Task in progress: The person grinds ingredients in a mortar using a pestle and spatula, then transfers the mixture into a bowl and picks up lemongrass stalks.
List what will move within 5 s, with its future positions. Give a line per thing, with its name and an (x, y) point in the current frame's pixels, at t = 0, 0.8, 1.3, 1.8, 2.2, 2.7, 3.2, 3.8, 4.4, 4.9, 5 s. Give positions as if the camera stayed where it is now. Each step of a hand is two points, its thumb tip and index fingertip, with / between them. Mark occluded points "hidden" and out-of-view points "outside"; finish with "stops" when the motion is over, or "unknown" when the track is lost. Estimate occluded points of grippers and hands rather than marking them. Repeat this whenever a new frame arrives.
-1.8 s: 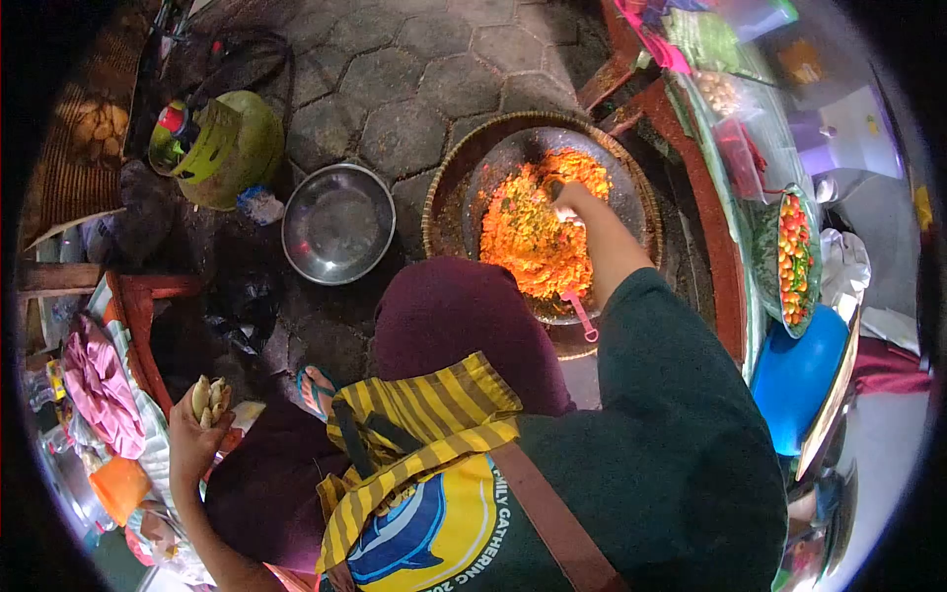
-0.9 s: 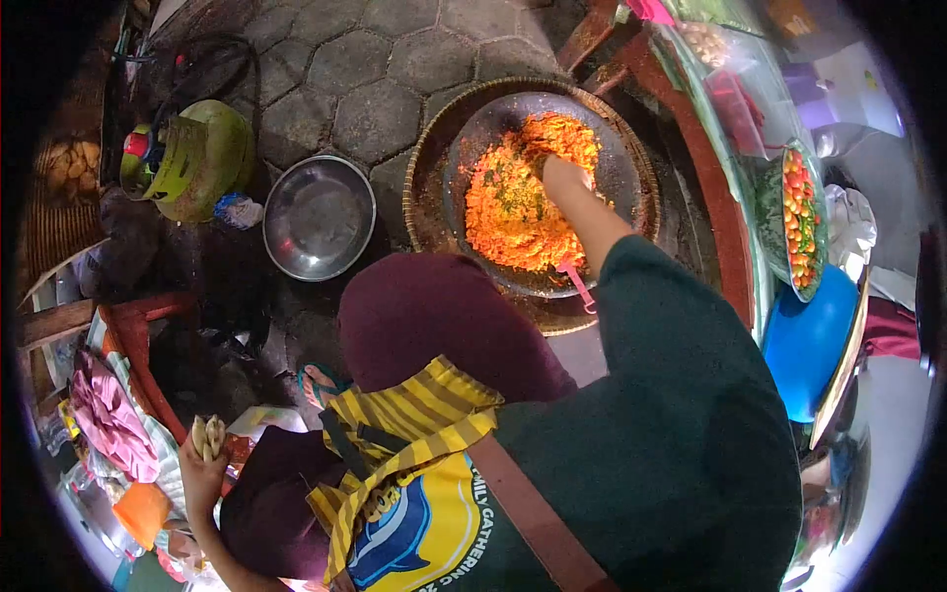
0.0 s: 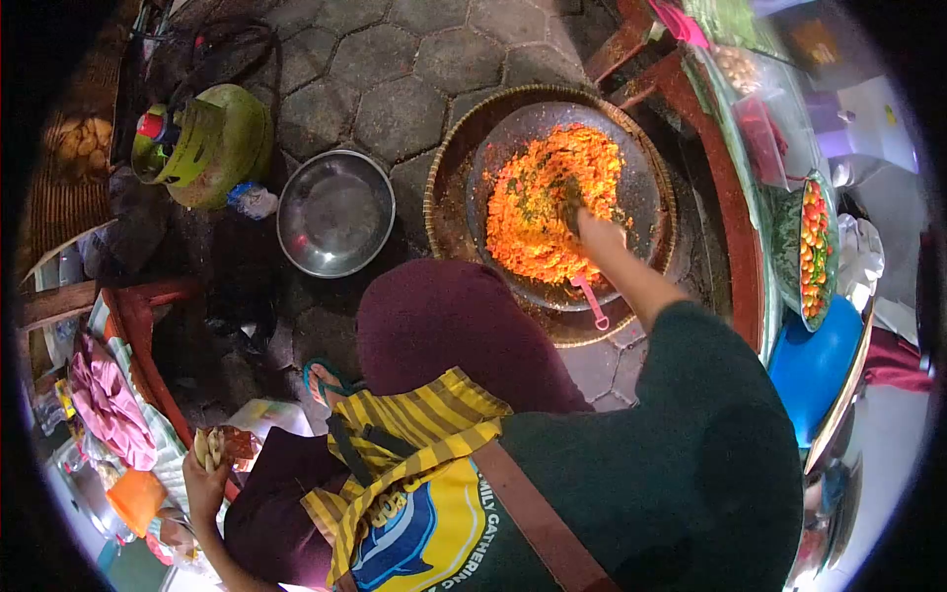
dark stone pestle: (574, 213) (565, 169) (570, 177) (559, 206) (536, 254) (544, 218) (540, 210) (537, 234) (551, 270) (564, 267) (564, 267)
small pink spatula: (590, 297) (590, 297) (590, 297) (590, 297) (590, 297) (590, 297) (590, 297) (590, 297) (590, 297) (588, 228) (591, 215)
left hand: (223, 457)/(212, 439) (223, 453)/(210, 436) (225, 443)/(211, 421) (229, 447)/(214, 424) (226, 450)/(213, 426) (226, 449)/(215, 428) (231, 450)/(219, 420) (229, 453)/(214, 430) (231, 447)/(218, 423) (235, 458)/(223, 441) (238, 460)/(226, 444)
right hand: (589, 237)/(590, 223) (575, 194)/(580, 189) (586, 205)/(591, 201) (569, 231)/(571, 214) (559, 270)/(555, 246) (564, 243)/(564, 234) (559, 238)/(557, 229) (553, 255)/(552, 226) (560, 296)/(568, 275) (585, 228)/(591, 238) (587, 229)/(590, 236)

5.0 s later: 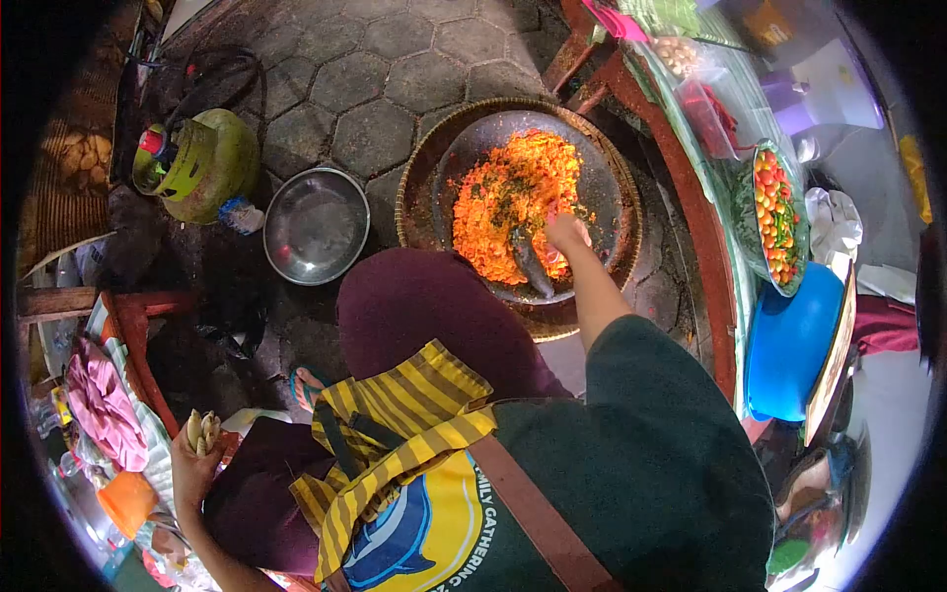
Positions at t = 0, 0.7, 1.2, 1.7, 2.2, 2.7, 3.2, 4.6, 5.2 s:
small pink spatula: (552, 212) (574, 216) (588, 196) (564, 223) (577, 225) (581, 208) (562, 173) (523, 273) (505, 188)
bunch of lemongrass stalks: (203, 432) (207, 423) (208, 428) (210, 430) (208, 423) (207, 422) (206, 412) (205, 443) (205, 442)
left hand: (221, 442)/(210, 427) (225, 438)/(215, 420) (228, 440)/(213, 423) (230, 445)/(215, 426) (229, 442)/(215, 419) (228, 439)/(211, 417) (224, 431)/(211, 405) (228, 453)/(215, 439) (230, 450)/(216, 442)
right hand: (548, 224)/(552, 231) (578, 235)/(584, 244) (599, 224)/(600, 219) (582, 234)/(586, 229) (593, 237)/(597, 231) (593, 215)/(602, 211) (594, 205)/(586, 196) (532, 279)/(529, 273) (535, 212)/(520, 204)

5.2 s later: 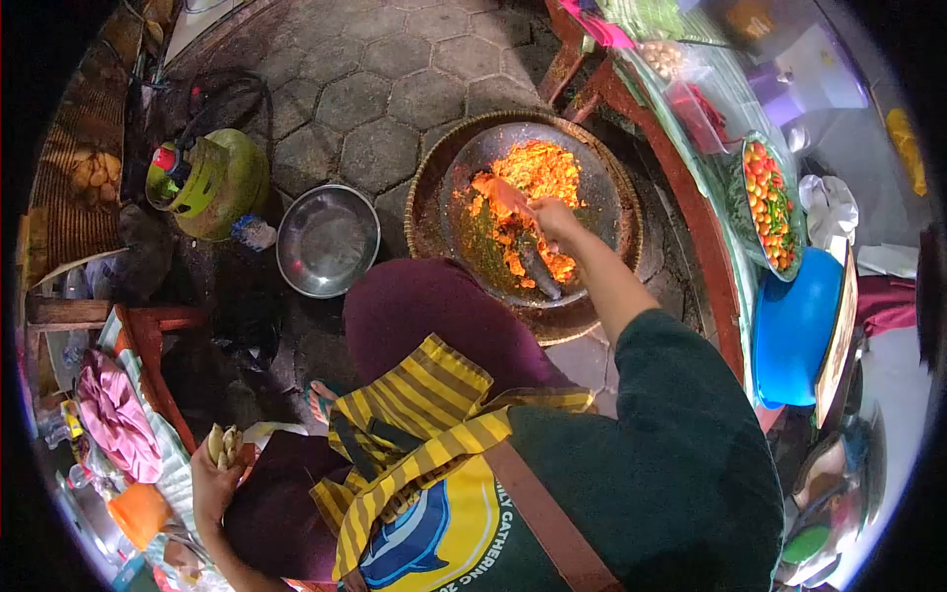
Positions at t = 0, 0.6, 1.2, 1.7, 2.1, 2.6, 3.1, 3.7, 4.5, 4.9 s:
dark stone pestle: (537, 268) (537, 268) (530, 256) (519, 228) (519, 266) (542, 253) (527, 240) (528, 224) (526, 199) (527, 192)
small pink spatula: (509, 197) (501, 215) (479, 233) stops
bunch of lemongrass stalks: (223, 445) (221, 438) (223, 429) (224, 428) (224, 438) (225, 430) (222, 430) (224, 420) (225, 415) (223, 398)
left hand: (249, 453)/(234, 446) (244, 450)/(231, 440) (249, 447)/(234, 429) (246, 442)/(231, 427) (245, 442)/(232, 433) (243, 441)/(233, 428) (240, 440)/(229, 426) (243, 431)/(232, 421) (244, 431)/(232, 412) (243, 418)/(233, 397)
right hand: (539, 217)/(524, 211) (500, 225)/(498, 219) (533, 280)/(545, 253) (513, 228)/(523, 232) (527, 270)/(531, 253) (557, 266)/(556, 250) (544, 249)/(543, 235) (545, 236)/(545, 220) (547, 225)/(545, 207) (546, 212)/(545, 188)

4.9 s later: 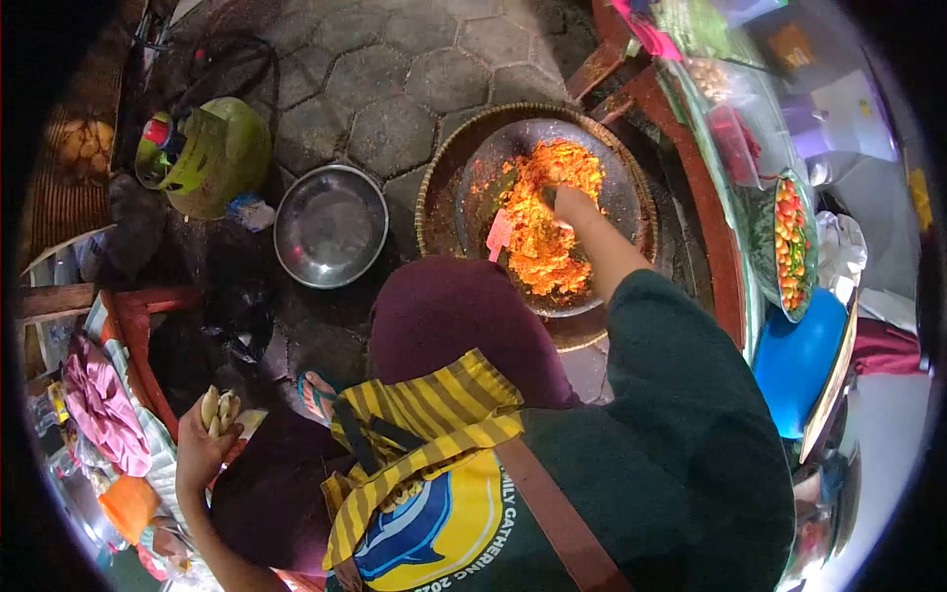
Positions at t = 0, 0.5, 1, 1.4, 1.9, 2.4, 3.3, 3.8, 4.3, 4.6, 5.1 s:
dark stone pestle: (550, 195) (566, 178) (549, 194) (553, 195) (547, 214) (547, 211) (517, 227) (525, 231) (532, 242) (537, 204) (549, 191)
bunch of lemongrass stalks: (219, 411) (217, 423) (219, 413) (220, 428) (220, 430) (219, 435) (219, 434) (220, 438) (220, 442) (216, 430) (218, 434)
left hand: (241, 433)/(229, 409) (237, 436)/(222, 417) (239, 437)/(225, 413) (240, 442)/(227, 425) (237, 446)/(225, 425) (239, 449)/(224, 430) (241, 448)/(226, 430) (242, 451)/(227, 440) (239, 457)/(226, 443) (237, 446)/(221, 428) (237, 447)/(226, 436)
right hand: (567, 219)/(568, 192) (578, 204)/(582, 200) (560, 217)/(562, 202) (565, 217)/(566, 202) (560, 231)/(560, 217) (557, 232)/(563, 218) (529, 242)/(532, 216) (542, 255)/(541, 231) (549, 263)/(548, 236) (548, 230)/(548, 213) (564, 220)/(563, 211)

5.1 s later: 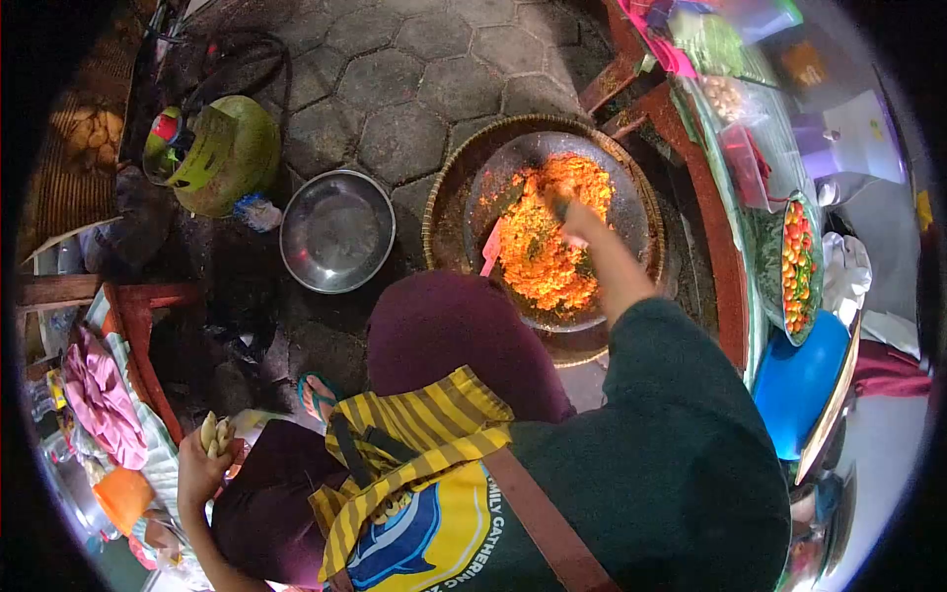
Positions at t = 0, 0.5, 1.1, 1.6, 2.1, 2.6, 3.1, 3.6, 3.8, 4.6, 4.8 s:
dark stone pestle: (558, 206) (589, 195) (573, 235) (559, 239) (571, 202) (560, 215) (560, 190) (548, 227) (528, 248) (557, 235) (554, 245)
right hand: (571, 236)/(571, 226) (595, 223)/(598, 221) (592, 259)/(595, 254) (578, 264)/(576, 260) (581, 227)/(585, 223) (568, 246)/(578, 240) (564, 218)/(571, 218) (562, 254)/(562, 243) (550, 268)/(551, 246) (577, 252)/(566, 233) (573, 268)/(571, 247)

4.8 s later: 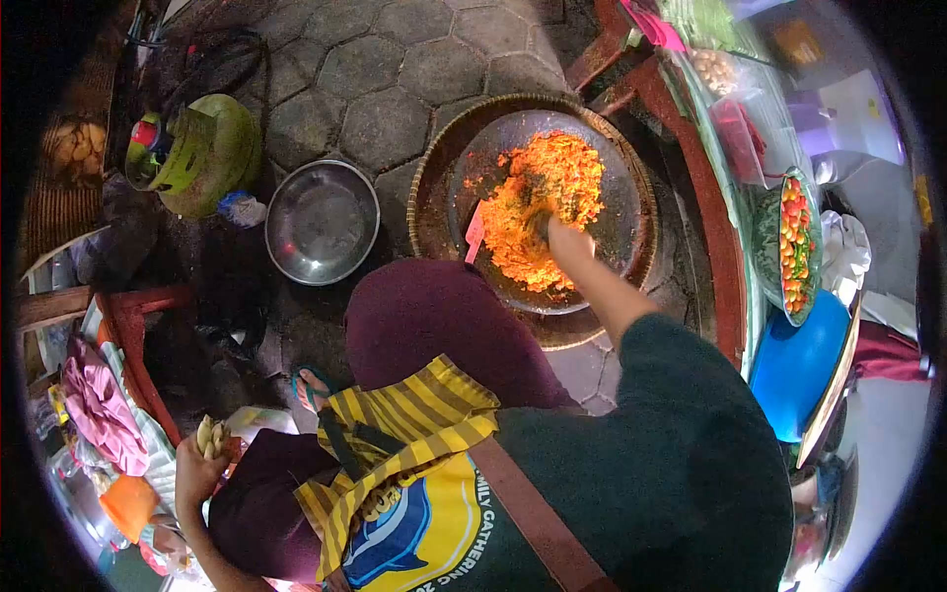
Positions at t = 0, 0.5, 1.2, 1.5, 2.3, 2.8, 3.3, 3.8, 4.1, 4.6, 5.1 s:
dark stone pestle: (543, 225) (537, 217) (556, 181) (550, 248) (560, 198) (549, 184) (556, 164) (544, 179) (523, 228) (531, 235) (527, 227)
bunch of lemongrass stalks: (212, 438) (210, 443) (212, 413) (209, 427) (213, 402) (211, 411) (208, 422) (208, 431) (210, 447) stops
left hand: (231, 452)/(222, 438) (224, 459)/(219, 445) (226, 434)/(218, 413) (227, 441)/(216, 423) (228, 422)/(222, 401) (225, 431)/(217, 414) (223, 435)/(212, 415) (227, 447)/(213, 434) (226, 460)/(217, 445) stops
right hand: (564, 248)/(561, 226) (549, 236)/(554, 221) (573, 206)/(572, 202) (566, 269)/(562, 246) (585, 228)/(580, 209) (572, 219)/(572, 209) (577, 179)/(578, 173) (561, 210)/(565, 196) (536, 252)/(542, 224) (550, 256)/(547, 235) (538, 260)/(541, 226)

